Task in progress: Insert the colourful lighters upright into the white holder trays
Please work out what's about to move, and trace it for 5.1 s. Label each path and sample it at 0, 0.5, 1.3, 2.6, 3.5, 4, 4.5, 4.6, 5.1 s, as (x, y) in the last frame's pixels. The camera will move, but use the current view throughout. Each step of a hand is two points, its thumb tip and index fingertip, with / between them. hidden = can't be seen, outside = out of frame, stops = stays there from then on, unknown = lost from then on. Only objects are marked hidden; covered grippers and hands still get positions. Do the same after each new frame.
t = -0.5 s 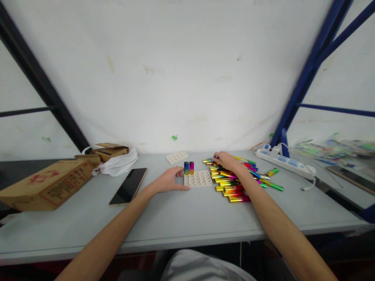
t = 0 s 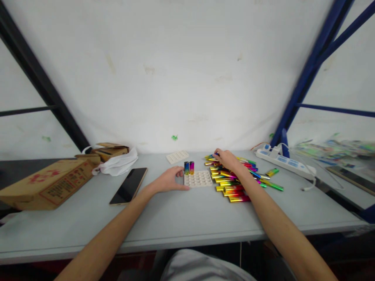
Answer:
blue and gold lighter: (216, 155) (211, 154) (203, 162) (202, 165) (202, 163) (198, 165) stops
right hand: (214, 156)/(215, 155) (210, 148)/(210, 151) (200, 151)/(205, 166) (200, 156)/(203, 170) (201, 153)/(198, 167) (197, 159)/(198, 160) (196, 168)/(196, 165) (196, 169)/(195, 165) (218, 157)/(215, 156)

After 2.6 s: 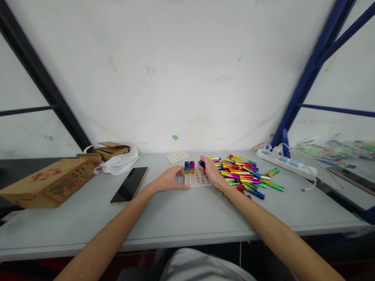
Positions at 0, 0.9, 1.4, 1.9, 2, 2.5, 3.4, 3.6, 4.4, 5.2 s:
silver and gold lighter: hidden hidden hidden hidden hidden (218, 156) (213, 157) (210, 159) stops
right hand: (200, 156)/(203, 170) (201, 153)/(199, 166) (197, 159)/(198, 160) (197, 167)/(196, 164) (196, 168)/(196, 165) (218, 156)/(216, 156) (214, 150)/(211, 147) (208, 155)/(206, 151) (208, 151)/(210, 165) (209, 153)/(212, 164)

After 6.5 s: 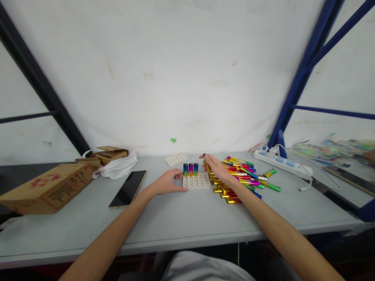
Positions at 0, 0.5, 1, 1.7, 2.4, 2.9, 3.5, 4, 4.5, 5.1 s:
silver and gold lighter: (206, 163) (201, 168) stops
red and gold lighter: hidden hidden hidden (219, 165) (213, 152) (209, 158) (210, 162) (210, 163) (209, 164) (208, 166)
right hand: (204, 156)/(200, 160) (200, 164)/(201, 163) (206, 162)/(202, 162) (215, 167)/(214, 168) (215, 152)/(213, 149) (206, 158)/(207, 156) (204, 158)/(211, 168) (205, 161)/(211, 168) (200, 162)/(209, 170) (202, 165)/(208, 171)

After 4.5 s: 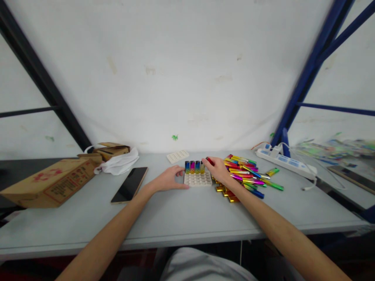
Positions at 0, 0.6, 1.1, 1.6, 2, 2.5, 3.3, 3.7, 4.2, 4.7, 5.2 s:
magenta and gold lighter: hidden hidden hidden hidden hidden (214, 163) (217, 152) (215, 152) (212, 160) stops
right hand: (202, 159)/(210, 167) (204, 162)/(209, 169) (205, 157)/(206, 162) (207, 165)/(210, 168) (207, 165)/(208, 168) (213, 160)/(209, 159) (215, 148)/(216, 153) (212, 147)/(212, 154) (205, 158)/(210, 166) (206, 158)/(210, 166) (203, 158)/(209, 168)

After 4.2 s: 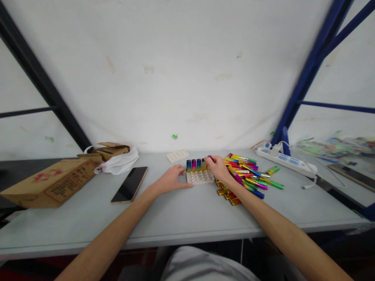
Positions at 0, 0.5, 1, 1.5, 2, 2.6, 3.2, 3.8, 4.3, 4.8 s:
magenta and gold lighter: (212, 159) (212, 159) (211, 160) (209, 162) (205, 164) (196, 169) (191, 169) stops
right hand: (205, 157)/(210, 166) (206, 157)/(210, 165) (203, 158)/(209, 167) (203, 161)/(208, 168) (198, 162)/(202, 166) (194, 166)/(198, 170) (191, 168)/(194, 168) (224, 145)/(225, 158) (226, 164)/(225, 163) (223, 161)/(224, 162)

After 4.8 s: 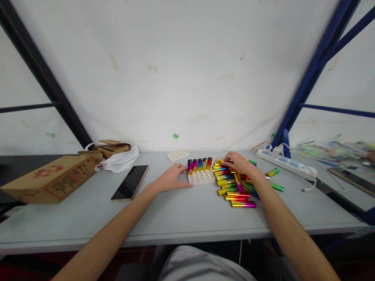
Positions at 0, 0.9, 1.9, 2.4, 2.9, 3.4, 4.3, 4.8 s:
red and gold lighter: (226, 162) (210, 162) (206, 166) (205, 166) (209, 165) (208, 166) stops
right hand: (223, 162)/(224, 163) (210, 160)/(208, 160) (201, 163)/(200, 162) (201, 159)/(200, 165) (206, 157)/(212, 169) (204, 157)/(209, 170) (207, 159)/(209, 170) unknown

